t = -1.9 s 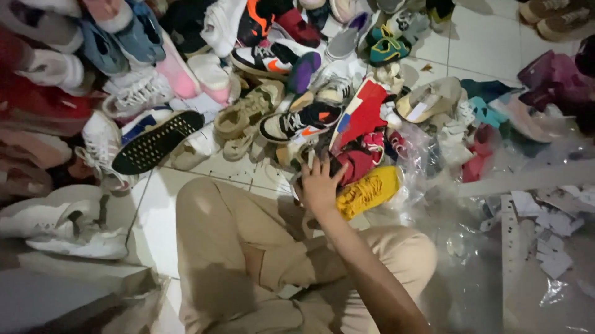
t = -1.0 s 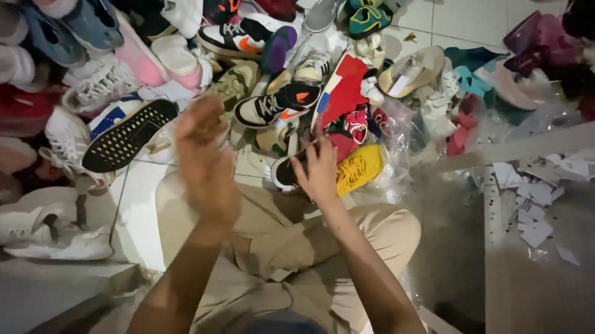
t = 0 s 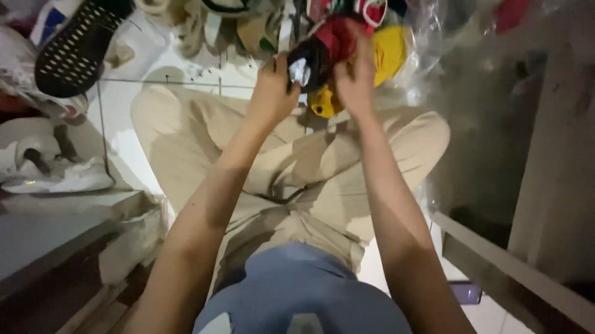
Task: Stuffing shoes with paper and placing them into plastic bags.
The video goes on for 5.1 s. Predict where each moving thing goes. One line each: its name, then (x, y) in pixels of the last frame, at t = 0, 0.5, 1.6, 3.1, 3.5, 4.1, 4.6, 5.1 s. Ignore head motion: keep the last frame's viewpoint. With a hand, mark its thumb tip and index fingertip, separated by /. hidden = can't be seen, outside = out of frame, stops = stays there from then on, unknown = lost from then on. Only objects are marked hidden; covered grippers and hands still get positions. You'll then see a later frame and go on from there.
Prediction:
red and black sneaker: (324, 48) (320, 57) (291, 108) (259, 51) (253, 57) (236, 72) (197, 76) (188, 43)
yellow sneaker: (372, 65) (372, 65) (372, 65) (355, 81) (390, 70) (361, 63) stops
checkered sneaker with white sole: (286, 28) (286, 28) (286, 28) (286, 28) (286, 28) (286, 28) (272, 57) (287, 70)
left hand: (294, 85)/(288, 56) (270, 58)/(275, 37) (298, 156)/(278, 96) (276, 109)/(260, 96) (270, 119)/(253, 108) (251, 127)/(239, 120) (222, 129)/(207, 123) (225, 104)/(210, 106)
right hand: (338, 68)/(346, 28) (357, 58)/(352, 58) (307, 112)/(300, 90) (370, 105)/(375, 92) (417, 87)/(423, 81) (326, 114)/(330, 112) (283, 94)/(291, 80) (282, 100)/(306, 83)

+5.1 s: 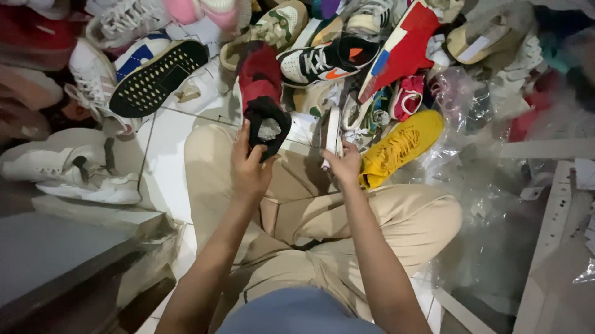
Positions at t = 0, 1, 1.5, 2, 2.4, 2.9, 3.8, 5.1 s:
red and black sneaker: (261, 97) (304, 139) (302, 144) (309, 134) (321, 130) (322, 132) (313, 135) (313, 152)
checkered sneaker with white sole: (333, 132) (329, 115) (329, 115) hidden hidden hidden hidden hidden
left hand: (278, 151)/(265, 150) (307, 181)/(293, 162) (287, 160)/(298, 147) (300, 155)/(305, 132) (297, 161)/(298, 133) (295, 161)/(305, 139) (293, 160)/(295, 134) (300, 170)/(300, 152)
right hand: (319, 153)/(341, 142) (304, 169)/(319, 138) (308, 182)/(324, 141) (313, 175)/(331, 137) (317, 164)/(346, 132) (335, 160)/(339, 127) (322, 164)/(326, 128) (330, 170)/(326, 144)

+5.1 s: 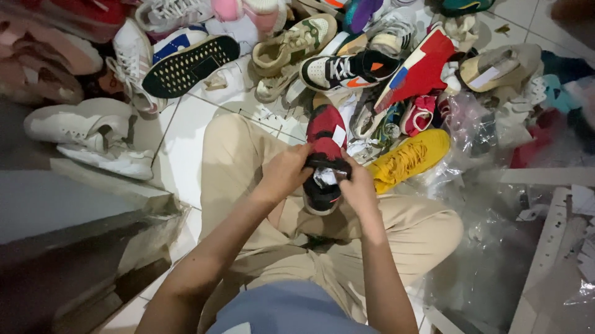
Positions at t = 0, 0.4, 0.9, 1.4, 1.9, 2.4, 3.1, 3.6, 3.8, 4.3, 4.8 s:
red and black sneaker: (325, 156) (320, 155) (312, 164) (315, 164) (324, 166) (329, 162) (330, 166) (327, 161) (306, 140) (292, 151) (314, 139)
clear plastic bag: (468, 135) (468, 135) (468, 135) (468, 135) (468, 135) (468, 135) (463, 135) (380, 146) (351, 147) (323, 148) (335, 122)
left hand: (311, 171)/(313, 154) (297, 168)/(299, 160) (298, 175)/(290, 171) (296, 172)/(295, 173) (311, 179)/(305, 167) (308, 175)/(308, 167) (313, 170)/(310, 166) (311, 173)/(307, 161) (294, 156)/(290, 151) (285, 142)/(280, 139) (282, 134)/(274, 80)
right hand: (339, 175)/(339, 150) (343, 181)/(335, 147) (325, 184)/(327, 158) (326, 178)/(329, 160) (330, 184)/(335, 165) (335, 179)/(340, 160) (440, 143)/(455, 138) (349, 178)/(351, 163) (327, 181)/(333, 154) (306, 169)/(300, 166) (330, 159)/(319, 133)

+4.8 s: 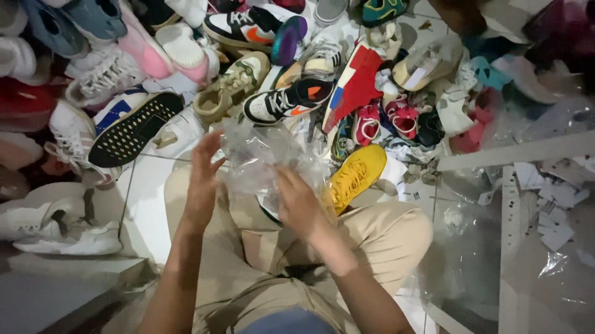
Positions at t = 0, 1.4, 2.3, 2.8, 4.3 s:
clear plastic bag: (274, 165) (279, 196) (262, 151) (253, 160) (255, 165)
left hand: (230, 185)/(211, 134) (232, 185)/(207, 174) (186, 148)/(176, 133) (243, 174)/(215, 159) (203, 174)/(199, 150)
right hand: (284, 196)/(267, 173) (327, 161)/(319, 163) (324, 180)/(329, 143) (297, 181)/(297, 154) (327, 158)/(336, 135)

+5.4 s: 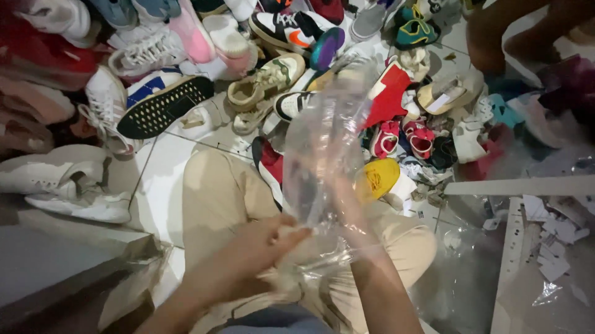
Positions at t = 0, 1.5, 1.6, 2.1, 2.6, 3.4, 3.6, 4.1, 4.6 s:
clear plastic bag: (325, 172) (317, 184) (321, 177) (311, 174) (317, 184) (310, 183) (290, 184) (245, 170) (245, 172)
left hand: (292, 278)/(290, 238) (234, 144)/(221, 137) (246, 151)/(231, 148) (258, 156)/(261, 167) (263, 175)/(272, 175) (238, 146)/(237, 151) (221, 129)/(221, 132) (178, 125)/(174, 122) (216, 170)/(170, 154)
right hand: (292, 165)/(301, 153) (331, 132)/(345, 112) (339, 125)/(353, 108) (287, 120)/(328, 91) (300, 141)/(318, 119) (262, 182)/(272, 159) (265, 197)/(269, 168) (263, 253)/(270, 234) (306, 204)/(321, 181)

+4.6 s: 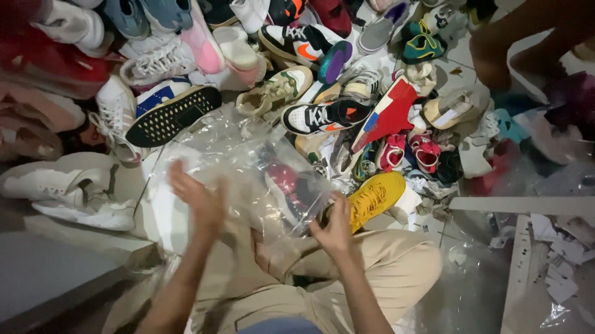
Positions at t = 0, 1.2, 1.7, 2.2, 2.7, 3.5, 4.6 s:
clear plastic bag: (251, 186) (314, 200) (272, 200) (271, 200) (273, 200) (274, 201) (275, 208)
clear plastic bag: hidden hidden (296, 28) (294, 15) (316, 7) (373, 58) (373, 58)
crumpled white paper: (341, 185) (341, 185) (341, 185) (341, 185) (341, 185) (341, 185) (387, 161)
left hand: (223, 183)/(177, 167) (247, 210)/(247, 189) (233, 210)/(234, 199) (236, 214)/(240, 208) (237, 208)/(239, 207) (237, 213)/(236, 206) (241, 209)/(240, 200)
right hand: (312, 219)/(326, 197) (395, 191)/(402, 195) (357, 179)/(368, 152) (292, 72)/(306, 47) (330, 21)/(325, 15) (346, 180)/(353, 172) (384, 165)/(386, 156)

